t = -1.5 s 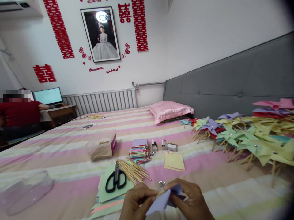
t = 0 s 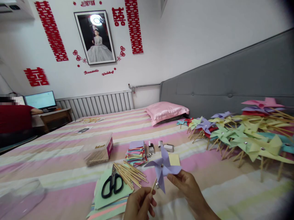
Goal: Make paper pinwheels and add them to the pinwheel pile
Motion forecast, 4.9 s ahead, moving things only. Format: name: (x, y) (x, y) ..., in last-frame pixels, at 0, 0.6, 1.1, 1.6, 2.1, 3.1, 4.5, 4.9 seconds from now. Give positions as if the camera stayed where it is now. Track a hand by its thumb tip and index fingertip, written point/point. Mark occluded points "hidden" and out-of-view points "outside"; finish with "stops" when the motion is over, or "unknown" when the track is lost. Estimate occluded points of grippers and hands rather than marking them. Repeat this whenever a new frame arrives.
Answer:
purple paper pinwheel: (162, 166) (165, 168) (161, 165) (169, 171) (170, 171) (161, 165) (160, 162) (159, 162)
left hand: (154, 192)/(156, 194) (157, 195)/(160, 198) (155, 193)/(157, 195) (160, 196)/(161, 200) (162, 198)/(164, 203) (155, 193)/(157, 194) (155, 192)/(158, 192) (155, 191)/(157, 192)
right hand: (169, 173)/(165, 170) (173, 168)/(171, 170) (170, 172)/(171, 181) (172, 170)/(168, 168) (171, 171)/(169, 171) (173, 169)/(174, 176) (165, 178)/(167, 186) (170, 172)/(172, 181)

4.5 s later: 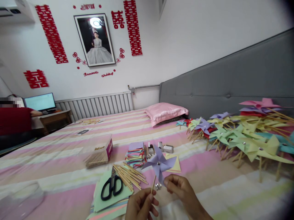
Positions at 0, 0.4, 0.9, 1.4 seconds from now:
purple paper pinwheel: (159, 164) (158, 164) (157, 163) (147, 158)
left hand: (154, 194)/(157, 194) (154, 193)/(156, 194) (152, 192)/(154, 194) (148, 188)/(150, 189)
right hand: (164, 180)/(167, 187) (169, 173)/(171, 182) (171, 170)/(169, 178) (170, 171)/(169, 180)

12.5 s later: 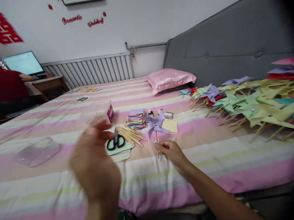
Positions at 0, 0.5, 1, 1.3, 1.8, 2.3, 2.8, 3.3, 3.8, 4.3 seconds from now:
right hand: (155, 144)/(156, 149) (156, 143)/(154, 146) (154, 144)/(154, 144) (160, 137)/(160, 134) (166, 130)/(164, 137) (170, 128)/(167, 134) (172, 128)/(171, 128) (171, 128)/(170, 129) stops

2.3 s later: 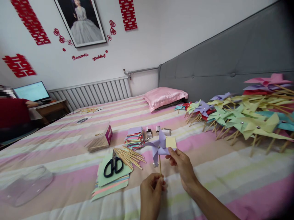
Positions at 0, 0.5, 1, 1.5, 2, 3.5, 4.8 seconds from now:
purple paper pinwheel: (158, 147) (158, 147) (159, 147) (159, 147) (159, 148) (153, 146) (158, 150)
right hand: (169, 148)/(168, 154) (172, 148)/(171, 148) (171, 148)/(170, 149) (170, 149)/(169, 150) (169, 149)/(170, 149) (155, 167)/(155, 168) (157, 163)/(160, 165)

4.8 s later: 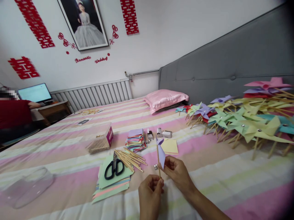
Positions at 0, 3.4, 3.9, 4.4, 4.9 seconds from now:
purple paper pinwheel: (160, 152) (165, 147) (165, 145) (166, 138) (151, 146)
right hand: (159, 165)/(162, 167) (159, 165)/(158, 171) (159, 163)/(159, 169) (162, 159)/(163, 165) (158, 166)/(158, 172)

